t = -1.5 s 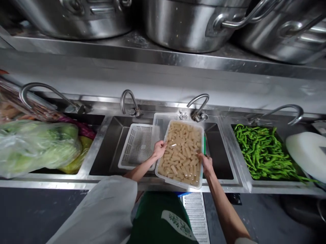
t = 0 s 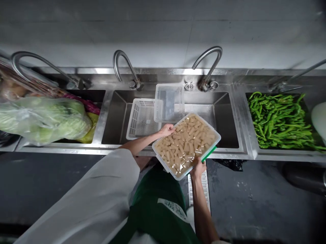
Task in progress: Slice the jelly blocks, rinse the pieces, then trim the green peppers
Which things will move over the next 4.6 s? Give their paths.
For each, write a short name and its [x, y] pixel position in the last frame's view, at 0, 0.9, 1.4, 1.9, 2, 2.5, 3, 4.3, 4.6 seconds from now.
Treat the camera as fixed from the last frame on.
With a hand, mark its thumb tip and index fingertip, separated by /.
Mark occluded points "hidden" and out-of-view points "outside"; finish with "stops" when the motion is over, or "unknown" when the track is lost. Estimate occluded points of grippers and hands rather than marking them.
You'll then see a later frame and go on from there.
plastic tub of jelly pieces: [186, 146] [173, 135] [172, 134] [172, 134] [172, 135] [172, 134] [172, 134] [173, 136] [174, 134]
translucent plastic lid: [169, 103] [169, 103] [169, 103] [169, 103] [169, 99] [164, 95] [163, 101] [176, 130] [178, 129]
left hand: [177, 129]/[169, 130] [170, 119]/[164, 116] [170, 117]/[165, 116] [161, 110]/[157, 110] [159, 109]/[157, 108] [154, 106]/[154, 103] [143, 113]/[150, 108] [147, 139]/[147, 135] [148, 140]/[146, 137]
right hand: [198, 157]/[199, 158] [174, 151]/[176, 151] [169, 149]/[171, 151] [168, 149]/[171, 151] [168, 149]/[171, 152] [167, 149]/[171, 152] [171, 149]/[171, 154] [195, 131]/[199, 133] [195, 132]/[200, 132]

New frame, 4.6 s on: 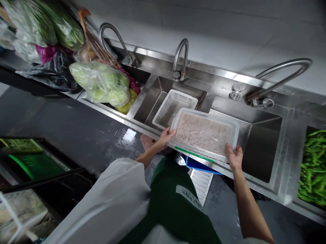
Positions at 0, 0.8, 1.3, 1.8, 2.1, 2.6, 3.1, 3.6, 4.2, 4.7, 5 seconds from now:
translucent plastic lid: [204, 134] [206, 131] [206, 129] [206, 128] [206, 128] [206, 127] [205, 128] [207, 128] stops
left hand: [175, 131]/[173, 128] [178, 122]/[177, 120] [180, 118]/[178, 116] [180, 117]/[178, 116] [180, 117]/[178, 116] [179, 115]/[178, 116] [180, 117]/[179, 116] [180, 122]/[178, 116] stops
right hand: [227, 144]/[231, 146] [222, 145]/[226, 144] [221, 145]/[226, 145] [221, 145]/[226, 145] [221, 145]/[226, 145] [222, 146]/[224, 146] [221, 147]/[222, 146] stops

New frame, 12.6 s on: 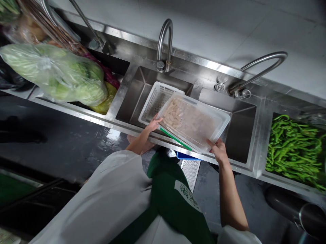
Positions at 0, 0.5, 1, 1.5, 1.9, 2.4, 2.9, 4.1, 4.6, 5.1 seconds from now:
plastic tub of jelly pieces: [191, 125] [191, 125] [191, 127] [194, 128] [191, 130] [191, 127] [190, 126] [188, 127] [193, 135] [190, 135]
translucent plastic lid: [194, 122] [193, 122] [193, 124] [196, 126] [193, 131] [193, 124] [192, 124] [190, 124] [194, 133] [191, 133]
left hand: [163, 118]/[161, 113] [163, 118]/[161, 112] [165, 118]/[163, 114] [163, 112]/[164, 113] [157, 109]/[163, 112] [152, 108]/[156, 108] unknown
right hand: [206, 139]/[209, 136] [206, 139]/[209, 136] [209, 143]/[211, 139] [218, 138]/[217, 137] [218, 141]/[217, 143] [211, 136]/[213, 140] [211, 137]/[212, 139] [214, 130]/[214, 131] [215, 135]/[219, 137] [205, 120]/[205, 117]

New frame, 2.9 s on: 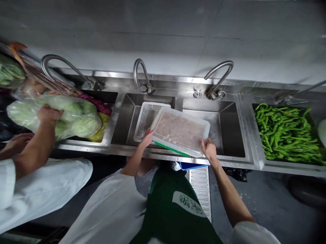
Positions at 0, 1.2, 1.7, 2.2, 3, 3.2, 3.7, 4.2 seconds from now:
plastic tub of jelly pieces: [179, 134] [178, 135] [186, 142] [183, 142] [182, 141] [184, 143] [182, 135] [179, 120]
translucent plastic lid: [180, 131] [179, 132] [187, 139] [184, 140] [183, 139] [185, 141] [183, 133] [180, 117]
right hand: [200, 140]/[202, 142] [202, 132]/[204, 133] [205, 136]/[210, 138] [191, 125]/[192, 123] [191, 126]/[194, 125] [190, 126]/[194, 125] [195, 125]/[198, 127] [192, 119]/[195, 123]

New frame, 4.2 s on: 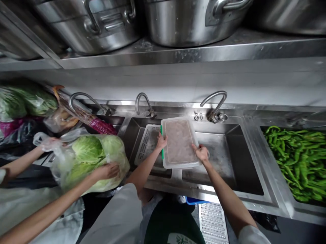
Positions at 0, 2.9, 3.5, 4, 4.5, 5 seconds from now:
plastic tub of jelly pieces: [179, 144] [178, 128] stops
translucent plastic lid: [179, 142] [180, 125] stops
right hand: [192, 144]/[196, 147] outside outside outside [317, 186]/[309, 165] [323, 176]/[311, 171]

